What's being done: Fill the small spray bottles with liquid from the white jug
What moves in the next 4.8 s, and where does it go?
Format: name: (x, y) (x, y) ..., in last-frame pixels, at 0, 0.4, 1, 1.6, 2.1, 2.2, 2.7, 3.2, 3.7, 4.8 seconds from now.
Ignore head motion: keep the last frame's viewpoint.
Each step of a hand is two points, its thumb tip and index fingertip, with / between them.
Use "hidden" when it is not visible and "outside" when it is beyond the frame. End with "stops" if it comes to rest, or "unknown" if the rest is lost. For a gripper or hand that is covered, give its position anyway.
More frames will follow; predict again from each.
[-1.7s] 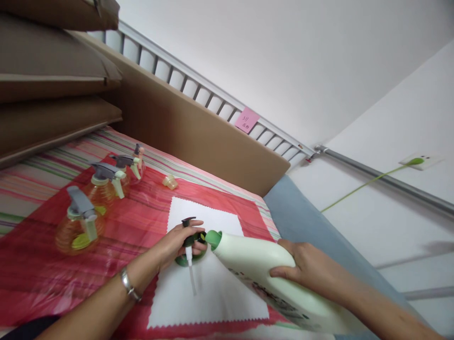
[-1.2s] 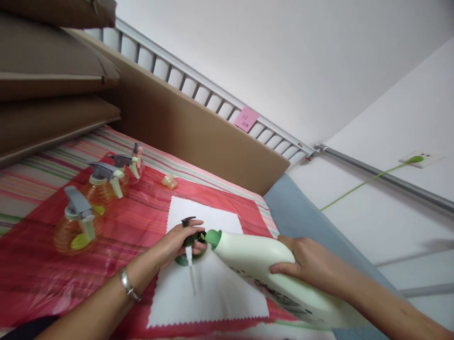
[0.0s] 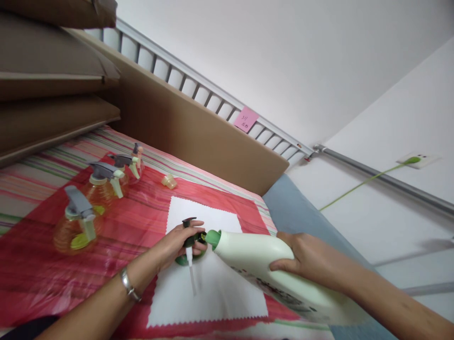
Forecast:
white detergent jug with green spout: (278, 274) (279, 273) (279, 274) (279, 275) (279, 275) (279, 275) (279, 275) (280, 275) (280, 275) (250, 230)
right hand: (271, 264)/(277, 252) (271, 263)/(277, 252) (271, 263)/(278, 253) (270, 262)/(278, 253) (271, 262)/(278, 252) (272, 263)/(278, 252) (271, 263)/(278, 252) (270, 262)/(278, 251) (271, 263)/(279, 253) (268, 219)/(270, 228)

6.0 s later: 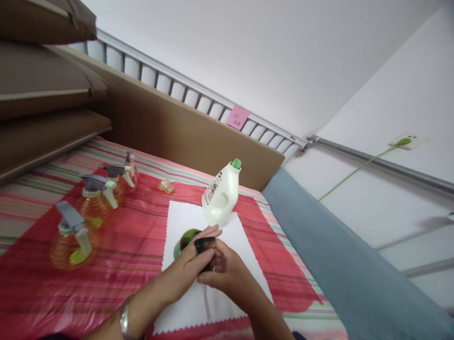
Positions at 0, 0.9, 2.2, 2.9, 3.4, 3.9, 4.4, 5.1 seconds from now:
dark green bottle: (187, 245) (196, 245) stops
black pump head with tube: (204, 254) (227, 221) (207, 235) stops
left hand: (212, 247)/(218, 230) (195, 263)/(195, 226) (196, 264)/(198, 231) stops
right hand: (196, 280)/(195, 249) (219, 225)/(222, 215) (200, 241)/(202, 226) (200, 237)/(202, 231) (201, 236)/(203, 232) (201, 238)/(202, 228) (201, 240)/(202, 231) (202, 241)/(204, 226)

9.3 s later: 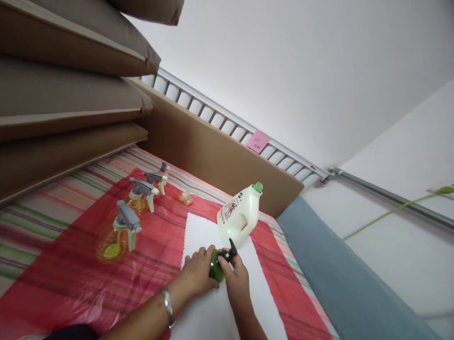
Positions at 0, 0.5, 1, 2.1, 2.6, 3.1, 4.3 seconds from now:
dark green bottle: (216, 265) (216, 266) (216, 266) (216, 266) (215, 265) (216, 267) (266, 227)
black pump head with tube: (228, 254) (228, 256) (230, 257) (228, 257) (226, 254) (231, 258) (275, 223)
left hand: (216, 288)/(216, 249) (215, 286)/(215, 249) (215, 285)/(215, 248) (216, 286)/(216, 249) (216, 286)/(214, 250) (208, 285)/(212, 242) (199, 281)/(208, 263)
right hand: (221, 256)/(222, 250) (224, 261)/(224, 251) (220, 255)/(224, 250) (220, 260)/(223, 249) (221, 259)/(221, 249) (242, 258)/(230, 254) (276, 220)/(278, 218)

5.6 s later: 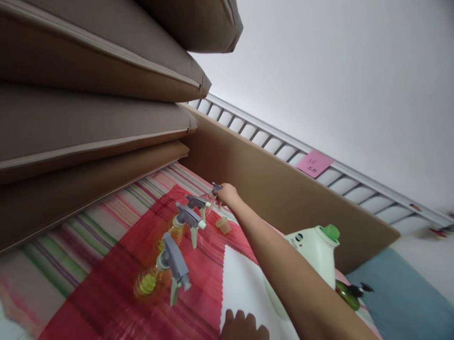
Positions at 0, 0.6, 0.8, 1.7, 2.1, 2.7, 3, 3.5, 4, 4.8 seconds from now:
pink translucent spray bottle: (210, 203) (278, 311) (283, 333) (271, 330) outside outside outside outside (259, 339) outside
grey spray head with pink trigger: (217, 189) (317, 296) (314, 320) (285, 299) (295, 333) (283, 312) (277, 304) (274, 296) (245, 265) (265, 294)
left hand: outside/(264, 337) (277, 328)/(262, 272) outside/(274, 289) outside/(268, 298) outside/(305, 328) (287, 333)/(293, 322) (284, 332)/(282, 311) (285, 329)/(281, 317) (265, 286)/(262, 283) (273, 299)/(287, 310)
right hand: (211, 191)/(214, 192) (321, 307)/(309, 298) (321, 337)/(304, 322) outside/(292, 334) outside/(263, 322) outside/(266, 310) outside/(266, 308) outside/(262, 308) outside/(260, 307) outside/(279, 320)

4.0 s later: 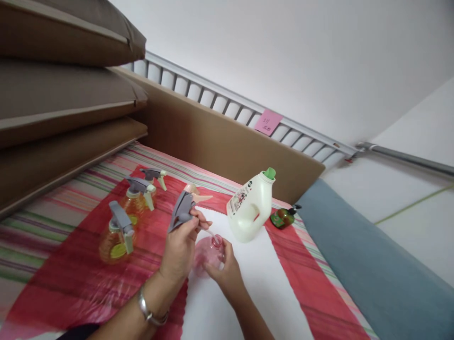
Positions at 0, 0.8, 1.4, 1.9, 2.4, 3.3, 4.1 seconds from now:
white detergent jug with green spout: (250, 207) (250, 207) (251, 205) (297, 234) (340, 322) (339, 306) (346, 307)
pink translucent spray bottle: (208, 255) (225, 257) (225, 255) (221, 257) (224, 260) stops
grey spray head with pink trigger: (184, 208) (212, 226) (200, 221) (204, 222) (212, 225) (218, 228) (218, 228)
left hand: (200, 217)/(199, 216) (217, 228)/(228, 232) (202, 218)/(212, 230) (212, 225)/(222, 227) (217, 229)/(228, 231) (222, 232)/(235, 235) (222, 233)/(236, 236)
right hand: (208, 264)/(217, 239) (223, 264)/(232, 243) (255, 210)/(256, 213) (311, 226)/(318, 234) (335, 291)/(332, 285) (327, 282)/(333, 275) (329, 279)/(334, 271)

